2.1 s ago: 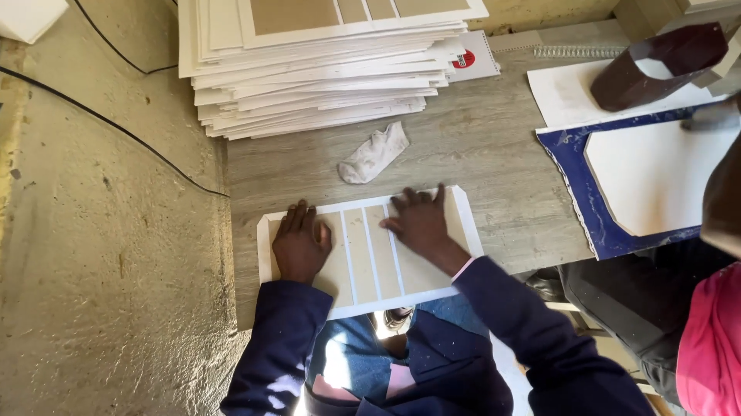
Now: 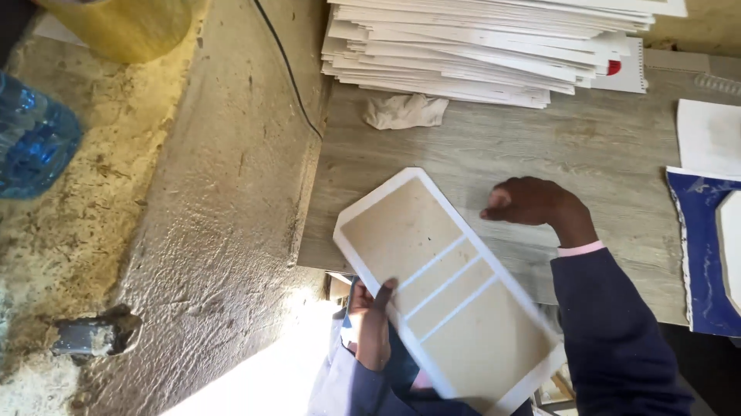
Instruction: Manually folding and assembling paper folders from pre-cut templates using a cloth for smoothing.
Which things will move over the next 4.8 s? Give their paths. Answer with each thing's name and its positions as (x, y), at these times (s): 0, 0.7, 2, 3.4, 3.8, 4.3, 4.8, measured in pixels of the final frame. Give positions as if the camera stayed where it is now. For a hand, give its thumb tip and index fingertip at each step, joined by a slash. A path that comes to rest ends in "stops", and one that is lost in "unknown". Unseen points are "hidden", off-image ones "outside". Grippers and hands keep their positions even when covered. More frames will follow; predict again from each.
white paper folder with cardboard panels: (446, 294) (499, 264) (446, 224) stops
small white cloth: (405, 112) (405, 112) (405, 112) (405, 112) (405, 112) (471, 164) (443, 156)
left hand: (394, 284)/(381, 275) (448, 304)/(439, 282) (423, 199)/(425, 184) (411, 185)/(406, 168) (407, 182)/(406, 169) stops
right hand: (483, 218)/(502, 221) (525, 176)/(528, 169) (442, 193)/(450, 176) (481, 195)/(521, 178) (461, 175)/(467, 163) (464, 178)/(467, 178) (442, 174)/(443, 175)

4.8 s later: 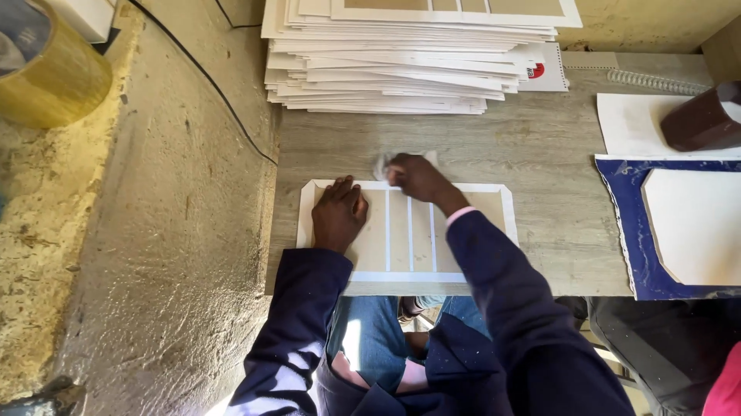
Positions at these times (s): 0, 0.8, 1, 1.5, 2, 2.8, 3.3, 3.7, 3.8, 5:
white paper folder with cardboard panels: (409, 231) (412, 233) (410, 231) (422, 300) (425, 271) (422, 276) (424, 276) (422, 277) (425, 275) (405, 279)
small white cloth: (396, 165) (322, 164) (326, 133) (334, 131) stops
left hand: (359, 195)/(360, 186) (373, 216)/(369, 212) (379, 256)/(373, 264) (353, 258)/(327, 246) (368, 176)/(374, 174) (364, 169)/(366, 164) (371, 176)/(377, 170) (369, 183)/(373, 173) (369, 183)/(373, 173) (364, 198)/(367, 193)
right hand: (397, 183)/(398, 183) (318, 178)/(317, 176) (353, 163)/(349, 141) (457, 256)/(458, 264) (474, 174)/(471, 167) (481, 171)/(477, 172) (480, 175)/(478, 178) (481, 174)/(480, 178) (482, 173)/(481, 177) (373, 194)/(374, 173)

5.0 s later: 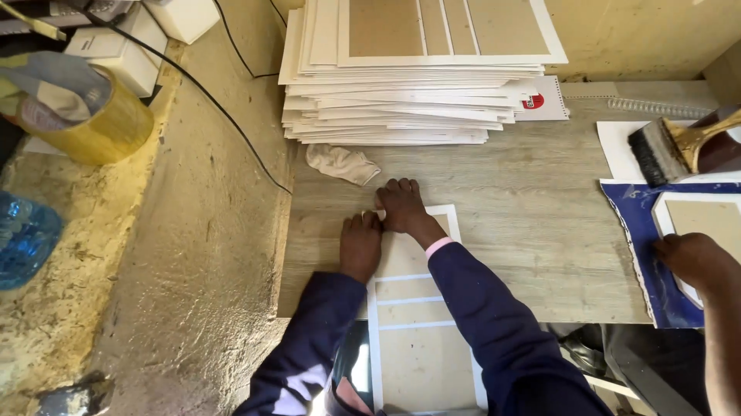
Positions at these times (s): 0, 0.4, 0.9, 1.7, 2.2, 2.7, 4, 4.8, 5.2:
small white cloth: (343, 164) (343, 164) (343, 164) (406, 187) (429, 163) stops
left hand: (373, 225)/(376, 221) (380, 229)/(380, 214) (378, 228)/(385, 210) (377, 231)/(384, 221) (377, 230)/(383, 225) (345, 227)/(352, 220) (363, 212)/(367, 205) (364, 212)/(364, 205) (365, 216)/(371, 208)
right hand: (382, 222)/(383, 202) (387, 230)/(386, 221) (400, 236)/(424, 221) (425, 219)/(426, 217) (447, 195)/(432, 177) (374, 381)/(381, 375) (465, 202)/(465, 197) (471, 208)/(470, 215) (478, 209)/(476, 212)

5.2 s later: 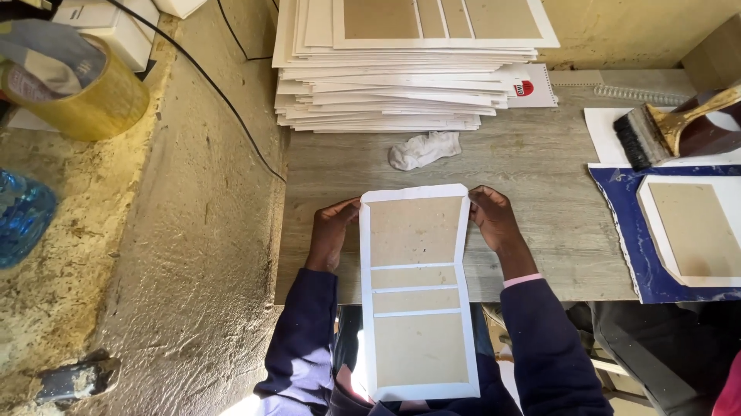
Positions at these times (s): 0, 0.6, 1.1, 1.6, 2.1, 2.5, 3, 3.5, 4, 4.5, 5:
white paper folder with cardboard panels: (416, 291) (415, 290) (411, 293) (414, 293) (413, 289) (412, 292) (410, 296) (400, 253) (412, 215) (409, 208) (405, 210)
small white cloth: (424, 150) (424, 150) (424, 150) (424, 150) (403, 195) (403, 198) (505, 210) (506, 213) (581, 220) (419, 190) (412, 236)
left hand: (357, 204)/(363, 195) (361, 202)/(364, 198) (380, 217)/(378, 198) (376, 215)/(379, 201) (378, 216)/(384, 207) (377, 217)/(382, 210) (356, 323)/(352, 318) (373, 244)/(353, 206) (419, 260)/(417, 234) (404, 220)/(367, 185) (388, 208)/(365, 184)
right hand: (469, 195)/(467, 197) (390, 217)/(397, 188) (382, 221)/(383, 210) (402, 217)/(417, 203) (403, 208)/(404, 205) (415, 204)/(412, 200) (507, 217)/(506, 218) (503, 219)/(506, 216) (560, 224)/(572, 219) (424, 197)/(424, 194) (419, 243)/(415, 244)

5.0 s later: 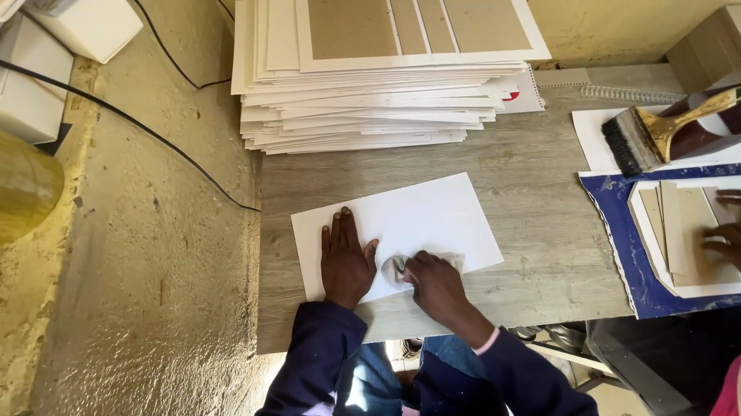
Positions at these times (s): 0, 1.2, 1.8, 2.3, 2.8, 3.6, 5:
small white cloth: (405, 269) (468, 195) (431, 219) (381, 200) (469, 192) (442, 190) (304, 225)
left hand: (377, 239)/(351, 213) (368, 237)/(349, 213) (368, 238)/(349, 214) (367, 238)/(348, 215) (370, 239)/(347, 215) (387, 246)/(370, 218) (395, 257)/(382, 233)
right hand: (413, 272)/(408, 273) (473, 207)/(474, 206) (449, 221)/(446, 218) (395, 201)/(394, 199) (467, 204)/(469, 206) (450, 206)/(447, 203) (318, 234)/(313, 218)

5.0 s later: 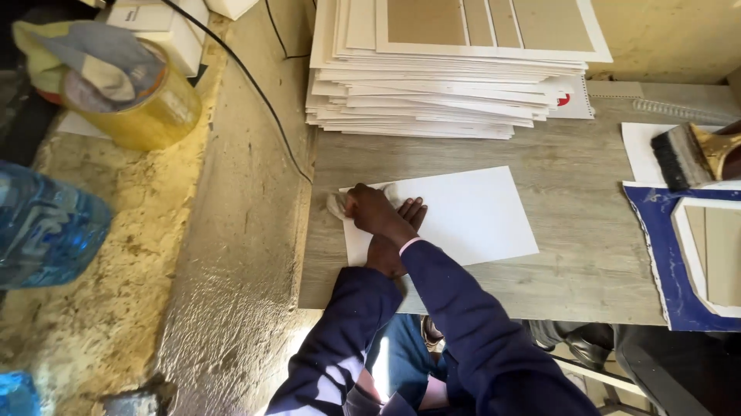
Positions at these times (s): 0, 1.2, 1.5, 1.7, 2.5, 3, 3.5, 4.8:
white paper folder with cardboard panels: (439, 221) (433, 227) (436, 226) (436, 226) (654, 189) outside (491, 13) (487, 18)
small white cloth: (345, 202) (514, 193) (381, 248) (341, 271) (343, 269) (349, 270) (349, 273) (374, 264)
left hand: (433, 236)/(422, 214) (393, 224)/(368, 200) (377, 234)/(377, 216) (341, 255)/(347, 243) (349, 257)/(349, 255) (355, 258)/(352, 255) (352, 259)/(352, 255) (381, 248)/(383, 244)
right hand: (357, 213)/(353, 197) (518, 204)/(516, 203) (390, 248)/(384, 242) (387, 261)/(380, 238) (712, 224)/(716, 269) outside (480, 28)/(496, 10) (460, 205)/(448, 185)

